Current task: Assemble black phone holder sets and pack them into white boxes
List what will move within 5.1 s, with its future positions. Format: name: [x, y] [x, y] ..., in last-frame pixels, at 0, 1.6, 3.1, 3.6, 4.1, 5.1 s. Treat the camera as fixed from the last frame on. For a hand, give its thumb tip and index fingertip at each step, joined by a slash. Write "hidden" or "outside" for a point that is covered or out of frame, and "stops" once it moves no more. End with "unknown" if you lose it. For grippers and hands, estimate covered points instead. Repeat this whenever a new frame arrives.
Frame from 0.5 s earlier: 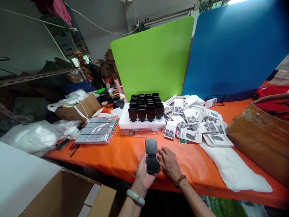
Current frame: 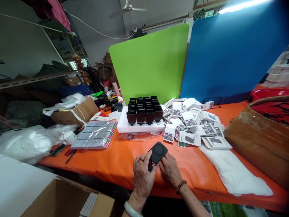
black folding phone holder: [156, 156] [149, 163] stops
left hand: [154, 162]/[151, 151] [143, 158]/[153, 163] [143, 158]/[153, 163] [143, 158]/[153, 163] [143, 158]/[153, 163] [145, 158]/[153, 162]

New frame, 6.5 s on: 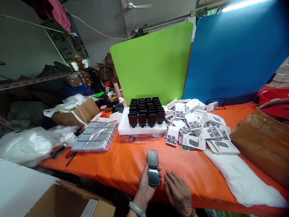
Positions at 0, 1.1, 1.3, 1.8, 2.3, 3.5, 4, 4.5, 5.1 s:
black folding phone holder: [153, 168] [153, 168] [154, 168] [166, 167] [176, 177] [152, 163] stops
left hand: [148, 163]/[156, 167] [149, 164]/[157, 167] [149, 164]/[157, 167] [165, 174]/[163, 163] [168, 184]/[167, 171] [149, 159]/[155, 160] [149, 160]/[154, 160] [150, 160]/[154, 159] [150, 161]/[156, 161]
right hand: [169, 183]/[165, 176] [169, 183]/[165, 176] [169, 183]/[165, 177] [169, 183]/[165, 177] [171, 184]/[167, 185] [186, 206]/[180, 202] unknown

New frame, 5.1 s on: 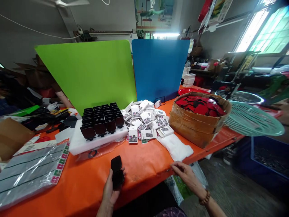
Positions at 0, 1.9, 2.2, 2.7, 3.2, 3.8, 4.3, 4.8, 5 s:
black folding phone holder: [117, 172] [118, 172] [120, 175] [131, 187] [134, 188] [139, 190] [144, 193] [135, 190] [126, 196]
blue and white cloth: hidden hidden [163, 176] [128, 176] [128, 193] [137, 156] [145, 159] [147, 175] [138, 203]
left hand: [115, 171]/[121, 168] [116, 170]/[121, 166] [116, 171]/[125, 170] [129, 178]/[132, 172] unknown

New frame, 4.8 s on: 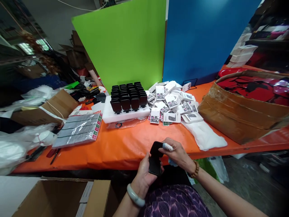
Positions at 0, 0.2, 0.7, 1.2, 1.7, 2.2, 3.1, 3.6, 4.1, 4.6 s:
black folding phone holder: [156, 158] [148, 160] [154, 153] [153, 145] [153, 152] [126, 146] [120, 144] [121, 146] [122, 148] [122, 148]
black folding phone holder: [126, 105] [126, 105] [126, 105] [126, 105] [126, 105] [126, 105] [124, 107] [133, 117] [147, 138] [151, 139]
blue and white cloth: [168, 149] [158, 168] [169, 156] [144, 156] [162, 151] [155, 165] [131, 108] [145, 105] [139, 148] [153, 145]
left hand: [151, 152]/[155, 154] [146, 151]/[148, 153] [146, 149]/[152, 150] [152, 152]/[151, 153] [152, 152]/[151, 153] [123, 147]/[124, 146] [123, 145]/[123, 141] [117, 132]/[126, 134] [143, 141]/[149, 138] [149, 145]/[155, 144]
right hand: [159, 149]/[163, 151] [157, 166]/[150, 163] [158, 154]/[164, 155] [144, 157]/[141, 150] [157, 136]/[149, 144] [150, 158]/[149, 162] [125, 104]/[125, 103] [134, 106]/[140, 106] [143, 148]/[139, 139] [152, 150]/[147, 142]

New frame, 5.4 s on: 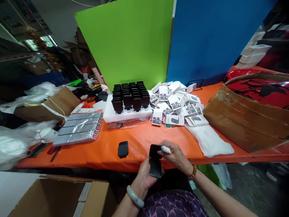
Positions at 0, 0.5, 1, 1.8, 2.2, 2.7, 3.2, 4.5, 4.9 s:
black folding phone holder: [156, 160] [153, 157] [150, 155] [145, 153] [136, 149] [136, 151] stops
black folding phone holder: [137, 104] [137, 104] [137, 104] [137, 104] [137, 104] [137, 104] [134, 104] [160, 132] [167, 142]
blue and white cloth: [166, 150] [166, 163] [149, 160] [153, 167] [143, 160] [140, 103] [141, 103] [151, 142] [157, 141]
right hand: [158, 152]/[160, 152] [157, 161]/[157, 161] [143, 171]/[139, 156] [146, 160]/[150, 159] [136, 157]/[138, 155] [141, 105]/[140, 103] [138, 101]/[138, 102] [150, 144]/[146, 133] [155, 149]/[148, 146]

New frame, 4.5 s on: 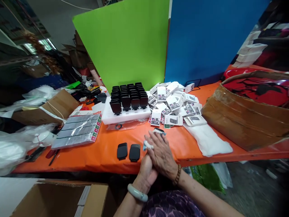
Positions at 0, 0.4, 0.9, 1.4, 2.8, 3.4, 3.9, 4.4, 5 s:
black folding phone holder: [158, 133] [166, 142] [159, 157] [151, 163] [152, 154] [146, 153] stops
black folding phone holder: [116, 107] [116, 107] [116, 107] [116, 107] [116, 107] [116, 107] [115, 109] [126, 120] [158, 131]
blue and white cloth: [149, 143] [155, 142] [174, 162] [157, 158] [166, 159] [144, 123] [124, 112] [139, 121] [155, 135]
left hand: [153, 146]/[161, 144] [157, 150]/[161, 147] [153, 151]/[162, 155] [147, 150]/[151, 154] unknown
right hand: [149, 146]/[145, 135] [153, 151]/[146, 147] [162, 150]/[162, 150] [158, 172]/[150, 163] [154, 149]/[156, 148] [137, 118]/[138, 118] [116, 108]/[117, 107] [126, 110]/[132, 109] [146, 152]/[142, 144]

